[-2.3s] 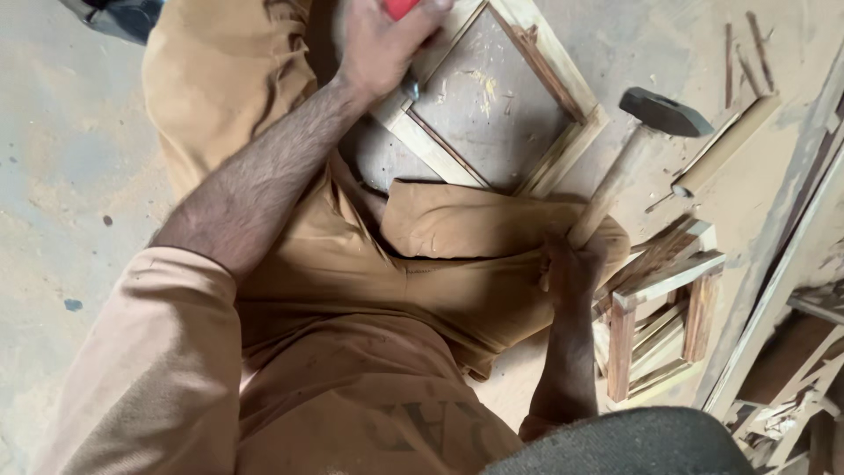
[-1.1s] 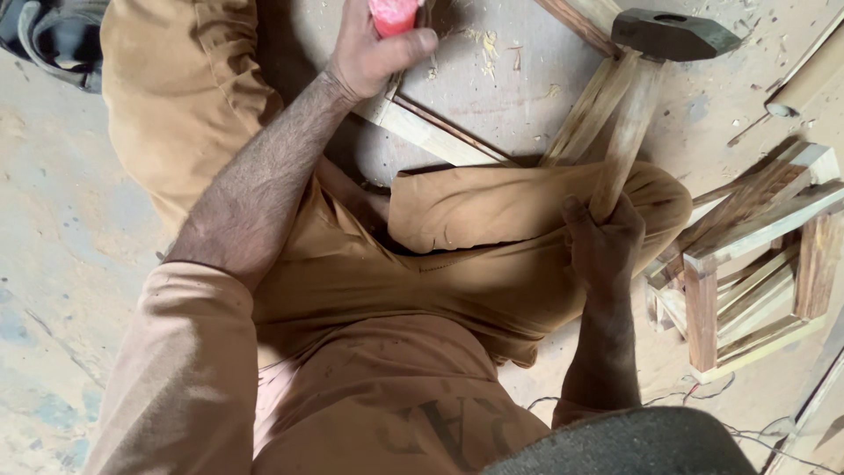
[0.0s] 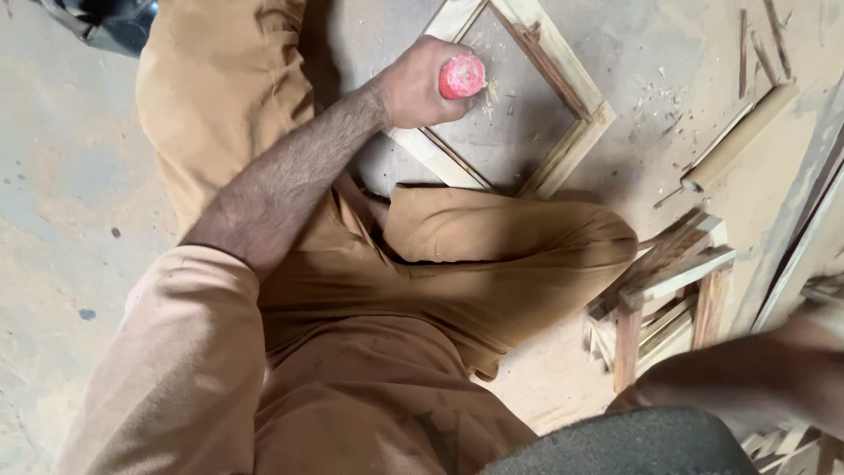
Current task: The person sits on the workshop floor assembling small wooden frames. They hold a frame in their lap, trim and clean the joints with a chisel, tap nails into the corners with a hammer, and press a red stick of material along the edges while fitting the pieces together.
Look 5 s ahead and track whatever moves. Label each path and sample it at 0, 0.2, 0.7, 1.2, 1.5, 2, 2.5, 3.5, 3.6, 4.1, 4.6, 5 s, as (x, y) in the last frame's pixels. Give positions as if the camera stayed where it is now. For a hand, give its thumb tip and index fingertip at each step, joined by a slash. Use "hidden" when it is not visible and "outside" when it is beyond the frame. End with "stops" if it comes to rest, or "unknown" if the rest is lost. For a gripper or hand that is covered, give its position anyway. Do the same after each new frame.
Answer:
red-handled chisel: (448, 86) (448, 83) (407, 55) (369, 48) (373, 43) (341, 34) (355, 40) hidden hidden (369, 34) (418, 52) (452, 96)
wooden-handled hammer: (576, 132) (572, 122) (571, 98) (554, 106) (530, 89) (497, 99) (497, 99) (497, 99) (497, 99) (493, 102) (530, 151) (531, 194)
left hand: (472, 105)/(469, 91) (479, 102)/(476, 85) (451, 75)/(435, 58) outside outside outside/(334, 22) (352, 1)/(352, 33) unknown
right hand: (775, 289)/(789, 270) (543, 225)/(559, 215) (528, 146)/(535, 144) (514, 153)/(518, 150) (503, 144)/(522, 129) (394, 133)/(410, 101) (389, 137)/(406, 130) (370, 148)/(400, 124) (370, 145)/(390, 139) (472, 124)/(498, 104) (511, 159)/(518, 145) (500, 213)/(514, 196)

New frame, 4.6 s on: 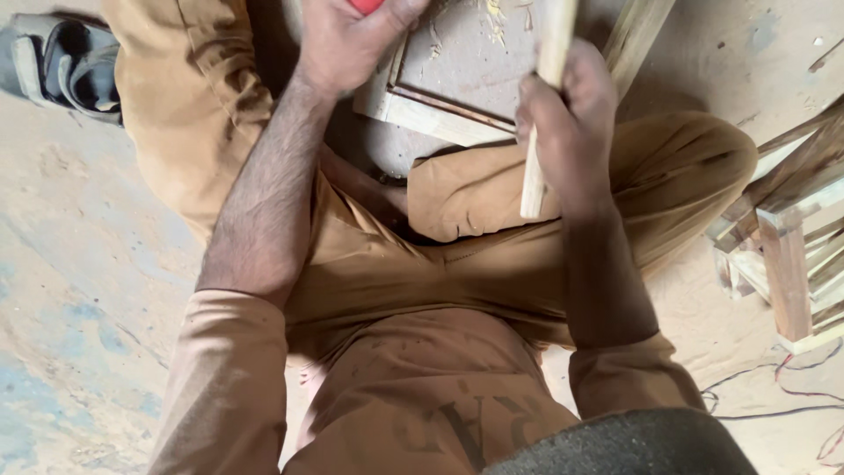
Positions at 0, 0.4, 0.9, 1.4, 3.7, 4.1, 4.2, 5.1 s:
red-handled chisel: (367, 7) (431, 39) (459, 43) (464, 34) (355, 25) (347, 4) (360, 1) (396, 26)
wooden-handled hammer: (551, 66) (568, 122) (592, 105) (641, 121) (525, 102) (527, 90) stops
left hand: (431, 2)/(417, 1) (466, 54)/(457, 38) (480, 78)/(480, 23) (481, 68)/(462, 44) outside/(366, 16) outside outside (432, 20)/outside
right hand: (529, 86)/(534, 64) (533, 157)/(547, 131) (546, 162)/(555, 139) (597, 174)/(596, 151) (515, 129)/(509, 108) (519, 124)/(512, 105) (520, 122)/(514, 105) (521, 126)/(518, 99)

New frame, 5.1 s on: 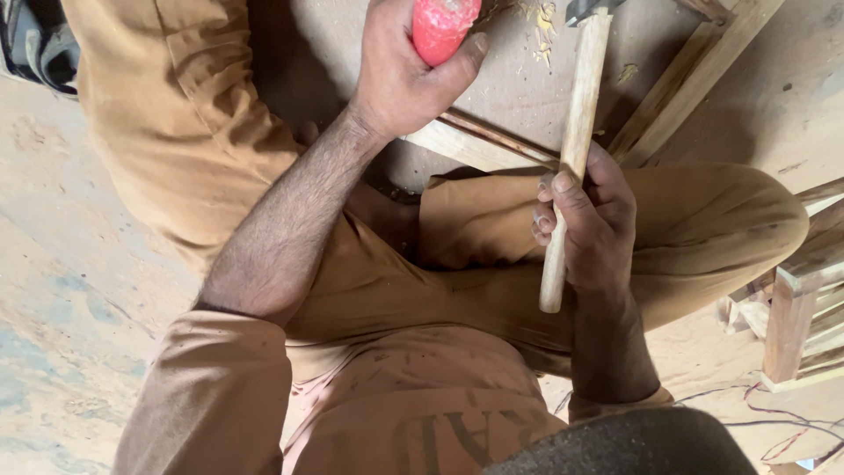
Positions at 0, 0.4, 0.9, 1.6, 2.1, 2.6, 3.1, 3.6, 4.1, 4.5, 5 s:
red-handled chisel: (434, 46) (443, 47) (459, 28) (464, 39) (457, 45) (442, 69) (446, 67) outside (329, 17) (373, 74) (376, 84)
wooden-handled hammer: (578, 132) (574, 129) (614, 118) (737, 115) outside (533, 153) (702, 110) (633, 65) (565, 103) (553, 109) (541, 115)
left hand: (477, 43)/(462, 18) (484, 44)/(475, 16) (491, 30)/outside (495, 47)/(495, 9) (485, 58)/(493, 20) (473, 81)/(472, 39) (472, 83)/(468, 50) outside outside (406, 100)/(378, 33) (380, 95)/(377, 29)
right hand: (560, 176)/(560, 140) (556, 176)/(555, 142) (589, 186)/(594, 133) (693, 235)/(672, 208) outside (587, 249)/(587, 211) (660, 255)/(651, 218) (599, 128)/(604, 113) (552, 151)/(548, 125) (540, 158)/(565, 103) (529, 162)/(555, 102)

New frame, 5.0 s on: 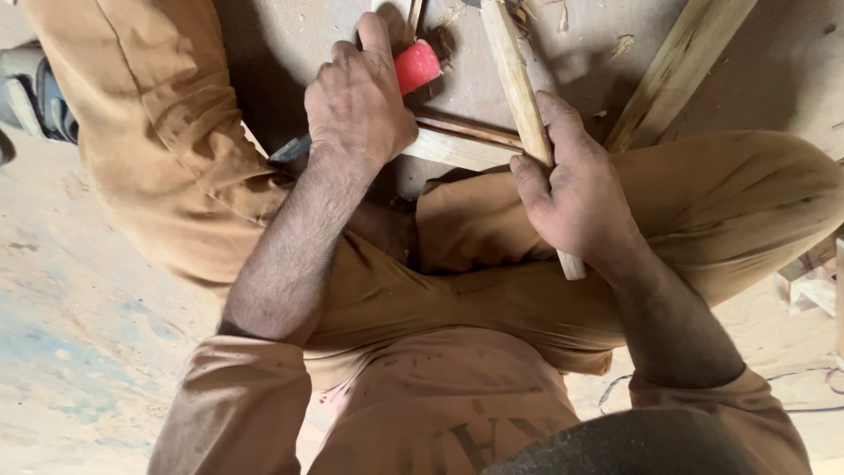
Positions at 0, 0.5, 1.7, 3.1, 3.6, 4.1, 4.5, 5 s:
red-handled chisel: (363, 95) (272, 62) (238, 59) (334, 40) (324, 34) (422, 46) (489, 54) (494, 76)
wooden-handled hammer: (524, 106) (500, 96) (519, 132) (565, 132) (575, 155) (584, 160) (611, 130) (615, 167)
left hand: (368, 104)/(355, 42) (295, 8)/outside outside (381, 16)/(372, 27) outside/(335, 9) unknown
right hand: (516, 156)/(534, 91) (470, 156)/(460, 122) (418, 110)/(431, 14) (531, 128)/(541, 88) (547, 131)/(550, 124) (556, 134)/(558, 123) (583, 141)/(585, 108) (581, 188)/(585, 166)

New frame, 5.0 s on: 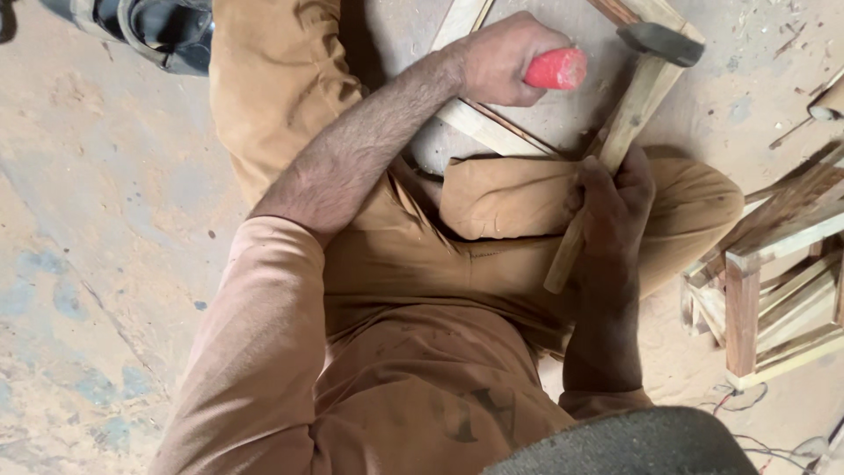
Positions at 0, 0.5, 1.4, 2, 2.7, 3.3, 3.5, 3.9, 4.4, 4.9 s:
red-handled chisel: (535, 73) (523, 65) (512, 77) (505, 81) (434, 28) (479, 62) (481, 68) (497, 82) (406, 7) (446, 48)
wooden-handled hammer: (620, 139) (647, 209) (639, 182) (625, 189) (718, 206) (605, 186) (595, 190) (789, 367) (655, 163) (620, 157)
left hand: (539, 91)/(555, 72) (529, 89)/(542, 61) (514, 99)/(536, 70) (508, 105)/(526, 83) (473, 35)/(461, 19) (495, 86)/(496, 56) (496, 95)/(498, 73) (499, 100)/(511, 80) (435, 17)/(420, 9) (480, 74)/(471, 61)
right hand: (589, 160)/(593, 144) (656, 159)/(662, 147) (616, 218)/(611, 200) (584, 208)/(596, 182) (631, 234)/(612, 198) (562, 252)/(565, 230) (555, 254)/(556, 235) (690, 323)/(690, 286) (589, 233)/(587, 226) (568, 228)/(570, 217)

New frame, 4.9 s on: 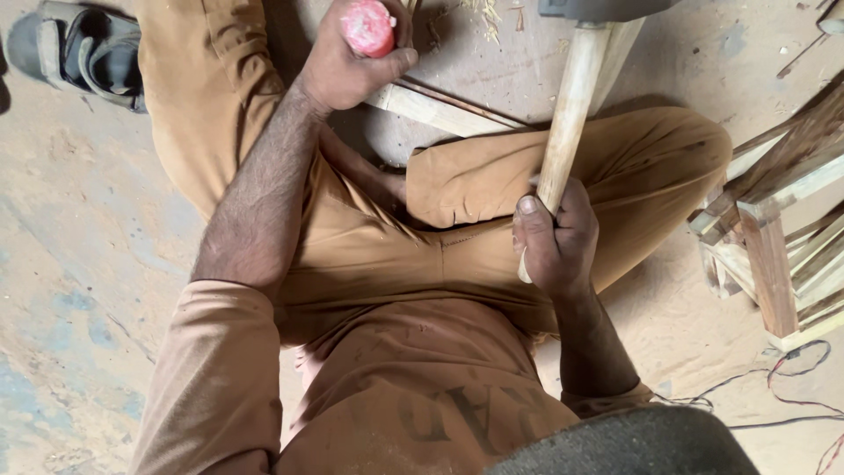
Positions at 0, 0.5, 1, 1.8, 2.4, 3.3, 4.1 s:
red-handled chisel: (371, 37) (412, 56) (413, 52) (328, 6) (394, 17) (397, 13) (392, 35)
wooden-handled hammer: (570, 116) (625, 116) (743, 199) (577, 82) (537, 81) (557, 59) (474, 51)
left hand: (413, 57)/(399, 46) (435, 78)/(429, 54) (430, 77)/(428, 52) outside (436, 16)/(412, 9) (434, 6)/outside (430, 29)/outside
right hand: (530, 201)/(532, 189) (560, 203)/(561, 184) (638, 221)/(644, 191) (542, 159)/(541, 148) (521, 141)/(520, 148) (564, 144)/(566, 148) (517, 128)/(532, 100)

